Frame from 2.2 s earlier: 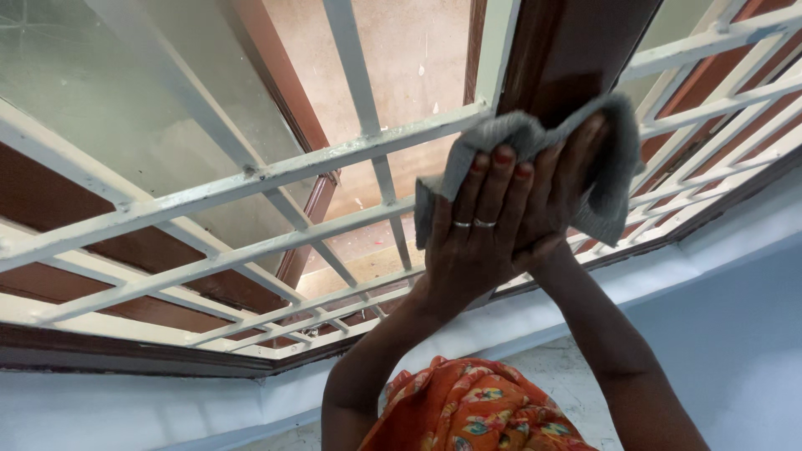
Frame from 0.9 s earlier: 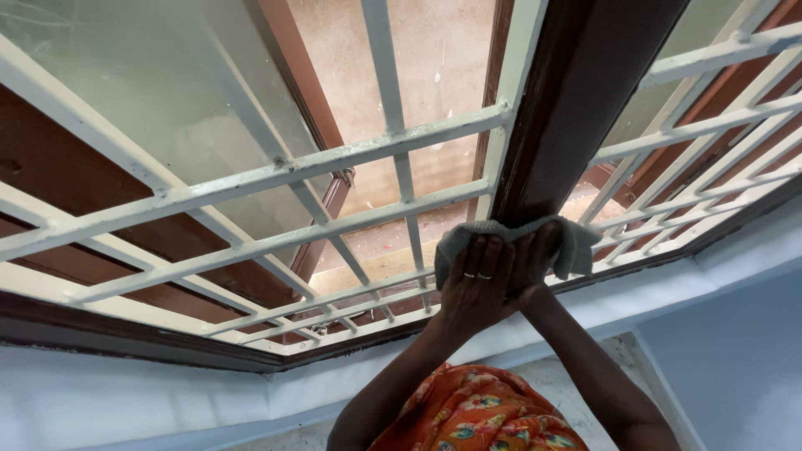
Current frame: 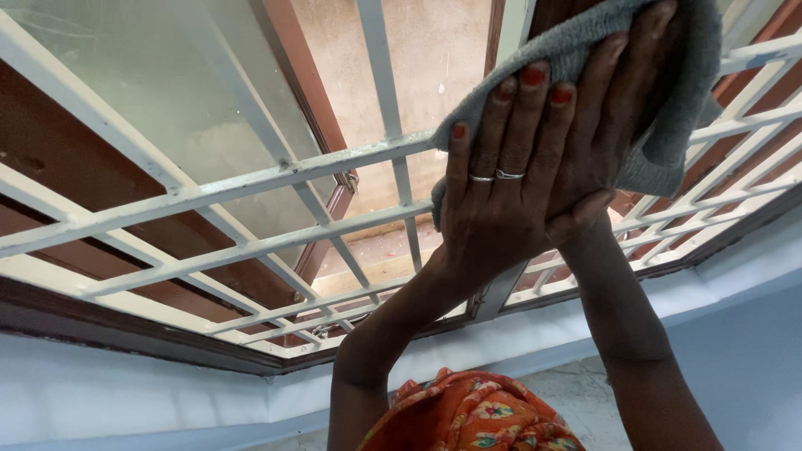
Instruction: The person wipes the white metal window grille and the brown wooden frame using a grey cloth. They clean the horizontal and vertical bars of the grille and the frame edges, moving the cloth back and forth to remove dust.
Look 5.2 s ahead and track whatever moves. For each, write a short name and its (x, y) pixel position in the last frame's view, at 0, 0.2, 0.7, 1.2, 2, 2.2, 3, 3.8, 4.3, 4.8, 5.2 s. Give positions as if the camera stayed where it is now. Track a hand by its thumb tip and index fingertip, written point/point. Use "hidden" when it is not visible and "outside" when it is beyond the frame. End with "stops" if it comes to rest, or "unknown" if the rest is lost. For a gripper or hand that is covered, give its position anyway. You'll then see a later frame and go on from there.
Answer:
grey cleaning cloth: (601, 94) (587, 95) (514, 243) (527, 203) (503, 309) (499, 318) (511, 284) (535, 176) (487, 215) (391, 248) (309, 262)
left hand: (605, 196)/(553, 107) (593, 211)/(544, 124) (528, 297)/(502, 252) (544, 268)/(516, 214) (513, 351)/(496, 309) (509, 362)/(489, 318) (531, 320)/(514, 282) (535, 250)/(475, 187) (479, 273)/(426, 220) (387, 309)/(329, 258) (297, 326)/(231, 282)
right hand: (517, 124)/(603, 63) (516, 135)/(594, 79) (485, 260)/(505, 244) (510, 226)/(547, 193) (474, 320)/(478, 289) (475, 339)/(477, 304) (480, 301)/(491, 272) (476, 217)/(501, 179) (419, 242)/(421, 207) (342, 283)/(332, 246) (303, 321)/(286, 285)

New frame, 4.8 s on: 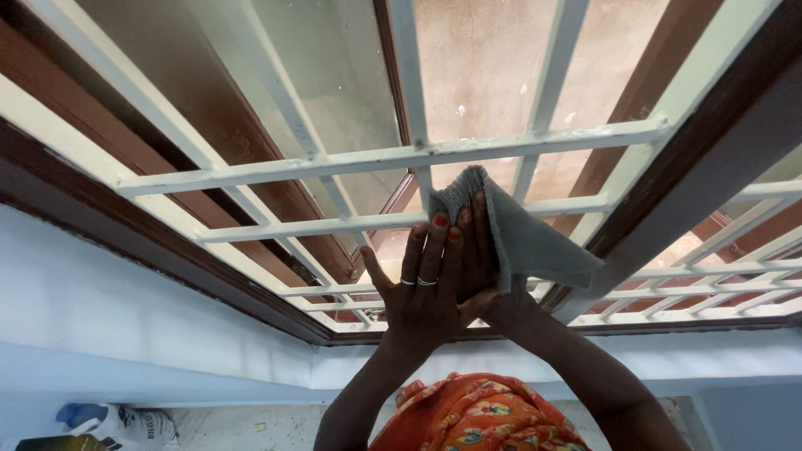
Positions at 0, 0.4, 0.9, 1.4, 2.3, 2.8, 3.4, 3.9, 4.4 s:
grey cleaning cloth: (511, 236) (420, 234) (352, 237) (298, 242) (406, 229) (510, 225) (500, 237) (453, 244) (430, 243)
left hand: (498, 294)/(454, 233) (406, 291)/(358, 238) (324, 296)/(264, 251) (282, 291)/(209, 262) (440, 281)/(403, 231) (548, 277)/(539, 228) (534, 288)/(511, 233) (468, 285)/(427, 236) (434, 287)/(370, 237)
right hand: (446, 261)/(451, 223) (393, 289)/(387, 252) (358, 306)/(357, 295) (322, 293)/(308, 279) (400, 269)/(402, 232) (480, 258)/(496, 219) (468, 265)/(482, 230) (406, 268)/(412, 227) (397, 273)/(401, 234)

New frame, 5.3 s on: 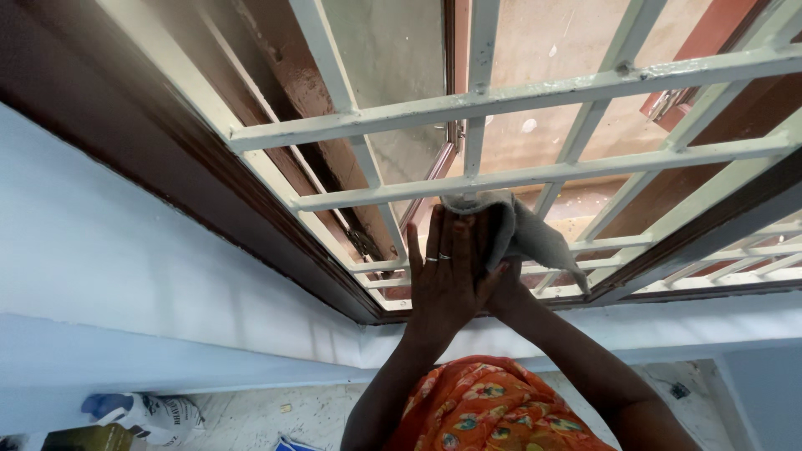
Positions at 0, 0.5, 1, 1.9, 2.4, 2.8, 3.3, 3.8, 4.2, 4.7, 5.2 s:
grey cleaning cloth: (514, 233) (503, 254) (529, 227) (538, 221) (523, 246) (526, 261) (563, 243) (585, 210) (576, 201) (566, 204) (560, 234)
left hand: (504, 268)/(458, 222) (506, 303)/(459, 248) (511, 265)/(464, 210) (534, 244)/(469, 199) (537, 271)/(486, 239) (546, 297)/(491, 254) (573, 311)/(531, 239) (599, 302)/(558, 206) (589, 278)/(552, 209) (587, 272)/(547, 210) (584, 290)/(537, 236)
right hand: (449, 269)/(455, 225) (451, 280)/(462, 236) (451, 262)/(463, 212) (468, 255)/(483, 204) (480, 284)/(480, 243) (487, 295)/(488, 250) (499, 275)/(518, 236) (535, 245)/(557, 199) (518, 254)/(549, 207) (513, 256)/(536, 218) (510, 282)/(532, 239)

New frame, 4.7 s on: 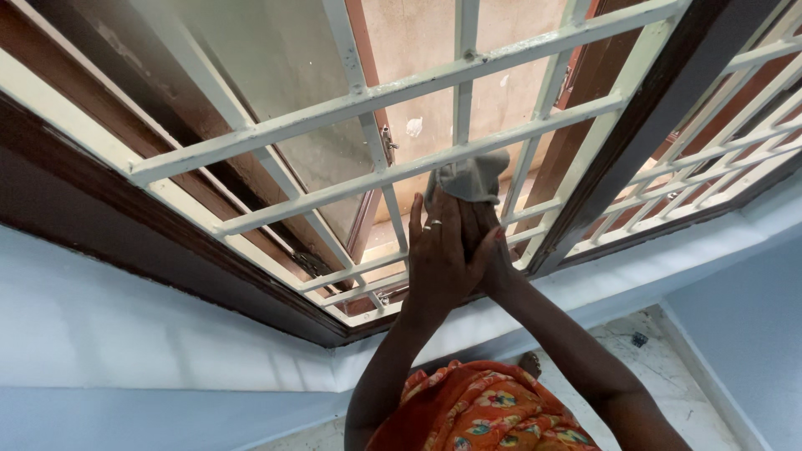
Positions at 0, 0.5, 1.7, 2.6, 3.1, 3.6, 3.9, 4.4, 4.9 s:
grey cleaning cloth: (467, 178) (470, 206) (496, 209) (501, 210) (491, 214) (491, 216) (498, 208) (490, 215) (499, 197)
left hand: (496, 233)/(448, 186) (499, 251)/(449, 212) (512, 275)/(499, 245) (509, 272)/(502, 240) (478, 274)/(460, 239) (486, 244)/(459, 213) (472, 216)/(448, 184) (466, 208)/(441, 178) (464, 209)/(446, 189)
right hand: (439, 236)/(448, 197) (441, 261)/(450, 216) (496, 242)/(501, 222) (504, 238)/(510, 212) (487, 245)/(496, 214) (511, 204)/(537, 173) (524, 183)/(537, 154) (515, 194)/(515, 181) (533, 152)/(527, 136)

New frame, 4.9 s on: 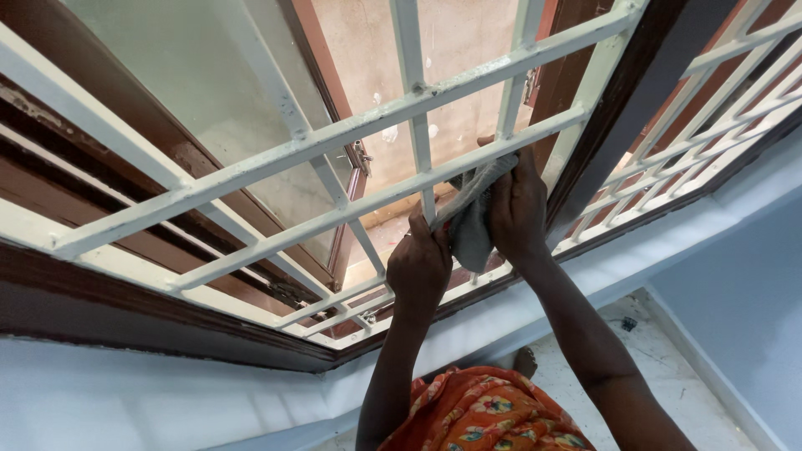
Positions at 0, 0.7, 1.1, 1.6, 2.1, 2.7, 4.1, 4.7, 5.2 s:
grey cleaning cloth: (474, 213) (477, 221) (476, 219) (480, 214) (479, 222) (551, 172) (506, 141) (642, 168) (584, 91)
left hand: (442, 226)/(421, 208) (438, 201)/(450, 184) (435, 200)/(450, 191) (440, 203)/(452, 194) (454, 201)/(450, 191) stops
right hand: (502, 167)/(495, 150) (501, 184)/(490, 171) (499, 185)/(488, 180) (505, 176)/(490, 169) (495, 189)/(488, 183) (543, 159)/(565, 114) (482, 161)/(532, 127) (662, 186)/(676, 167) (509, 145)/(532, 123)

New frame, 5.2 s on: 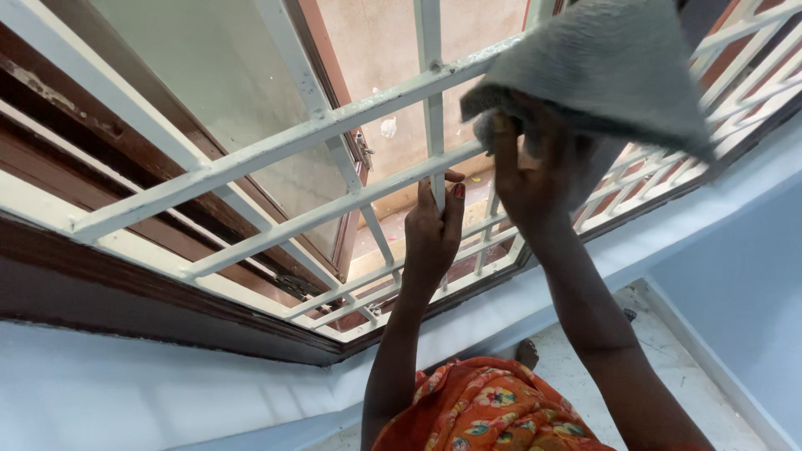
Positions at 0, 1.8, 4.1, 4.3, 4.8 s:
grey cleaning cloth: (595, 78) hidden (631, 7) (653, 23) (575, 165)

